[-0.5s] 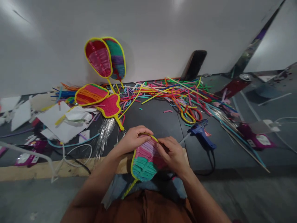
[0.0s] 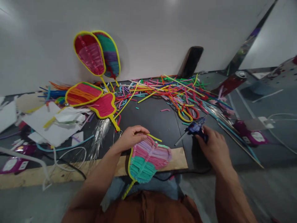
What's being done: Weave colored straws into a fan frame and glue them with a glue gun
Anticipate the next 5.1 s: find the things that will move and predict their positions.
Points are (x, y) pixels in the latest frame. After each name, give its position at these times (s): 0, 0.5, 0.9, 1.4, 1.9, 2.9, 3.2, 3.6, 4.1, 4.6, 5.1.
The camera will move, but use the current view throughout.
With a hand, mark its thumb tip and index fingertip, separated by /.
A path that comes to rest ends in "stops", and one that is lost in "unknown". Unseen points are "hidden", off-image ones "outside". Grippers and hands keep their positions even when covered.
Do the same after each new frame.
blue hot glue gun: (197, 128) (229, 130) (180, 144) (176, 142) (175, 142) (176, 144) (187, 138) (202, 131) (201, 133) stops
right hand: (198, 133)/(202, 126) (221, 136)/(217, 133) (180, 151)/(176, 157) (174, 148)/(173, 157) (172, 148)/(175, 162) (173, 150)/(178, 164) unknown

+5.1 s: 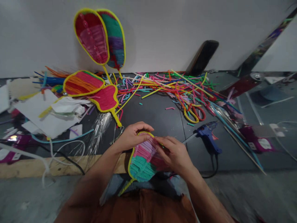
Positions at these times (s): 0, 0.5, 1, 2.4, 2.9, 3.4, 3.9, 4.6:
blue hot glue gun: (207, 136) (207, 136) (207, 136) (207, 136) (207, 136) (207, 136) (207, 136) (216, 135)
left hand: (151, 136)/(153, 131) (151, 140)/(155, 132) (150, 143)/(155, 130) (140, 135)/(136, 118) (134, 131)/(129, 122) (157, 141)/(162, 138) (155, 136)/(159, 137) (154, 136)/(158, 137)
right hand: (157, 145)/(153, 140) (155, 147)/(151, 142) (158, 149)/(154, 145) (165, 147)/(161, 143) (166, 147)/(162, 144) (165, 146)/(160, 143) (180, 142)/(177, 133) (212, 139)/(221, 129)

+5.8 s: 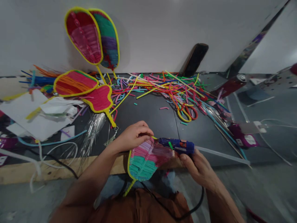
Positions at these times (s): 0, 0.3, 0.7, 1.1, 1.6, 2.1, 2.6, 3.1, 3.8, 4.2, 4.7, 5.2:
pink and teal woven fan: (146, 159) (146, 159) (147, 159) (146, 159) (146, 158) (145, 159) (146, 155) (154, 150) (152, 159) (152, 159) (149, 161) (149, 161)
blue hot glue gun: (178, 147) (178, 147) (184, 149) (204, 130) (203, 133) stops
left hand: (149, 136)/(153, 137) (149, 137)/(153, 137) (149, 136)/(153, 137) (149, 137)/(153, 138) (148, 137)/(153, 138) (149, 137)/(153, 137) (150, 136)/(149, 117) (145, 170)/(146, 151) (142, 174)/(142, 161) (142, 174)/(141, 162) (139, 174)/(139, 164) (139, 176)/(140, 168)
right hand: (182, 156)/(178, 147) (182, 156)/(176, 146) (188, 156)/(182, 147) (204, 137)/(204, 126) (154, 148)/(156, 140) (155, 148)/(154, 143) (160, 144)/(159, 143) (172, 142)/(171, 140) (172, 148)/(170, 144) (170, 150)/(169, 147) (167, 149)/(164, 144) (169, 151)/(164, 147)

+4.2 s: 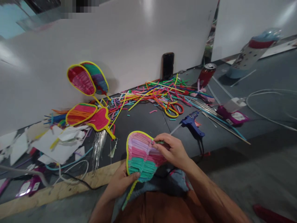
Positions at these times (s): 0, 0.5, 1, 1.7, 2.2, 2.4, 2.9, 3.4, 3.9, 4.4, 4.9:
pink and teal woven fan: (145, 157) (144, 160) (144, 160) (144, 160) (143, 160) (144, 159) (144, 157) (139, 158) (138, 158) stops
left hand: (140, 173)/(141, 163) (139, 174)/(140, 166) (139, 175)/(141, 169) (139, 175)/(141, 167) (139, 175)/(140, 167) (140, 174)/(141, 166) (140, 170)/(138, 159) (139, 140)/(143, 140) (136, 140)/(139, 141) stops
right hand: (155, 144)/(154, 143) (154, 145)/(151, 142) (155, 146)/(150, 144) (154, 147)/(149, 144) (153, 147)/(150, 145) (154, 146)/(150, 142) (152, 143)/(147, 141) (145, 144)/(141, 141) (161, 137)/(164, 139) (165, 132)/(165, 137) (146, 144)/(143, 137)

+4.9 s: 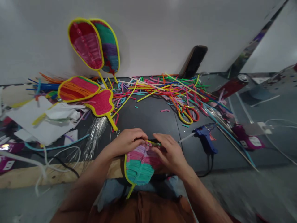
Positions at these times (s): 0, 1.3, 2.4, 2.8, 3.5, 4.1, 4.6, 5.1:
pink and teal woven fan: (142, 162) (143, 166) (144, 165) (144, 164) (157, 149) (155, 158) stops
left hand: (144, 140)/(147, 142) (149, 146)/(153, 131) (153, 150)/(161, 131) (153, 148)/(162, 132) (154, 134)/(154, 116) (162, 163)/(165, 157) (163, 163)/(166, 156) (162, 161)/(165, 154)
right hand: (155, 146)/(153, 137) (157, 155)/(148, 153) (158, 152)/(155, 152) (156, 151)/(153, 150) (173, 139)/(169, 139) (169, 146)/(166, 144) stops

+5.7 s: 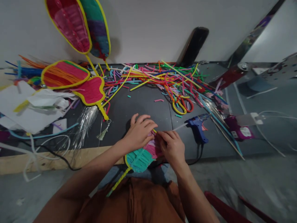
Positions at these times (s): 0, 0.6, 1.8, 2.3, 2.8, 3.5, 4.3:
blue hot glue gun: (196, 128) (196, 128) (210, 136) (192, 140) (177, 144) (196, 137) (193, 127)
left hand: (153, 135)/(157, 127) (153, 135)/(155, 133) (152, 136)/(156, 132) (152, 136)/(156, 132) (152, 136)/(156, 132) (152, 136)/(157, 130) (152, 136)/(157, 128)
right hand: (160, 136)/(156, 133) (160, 135)/(156, 132) (208, 143)/(203, 137) unknown

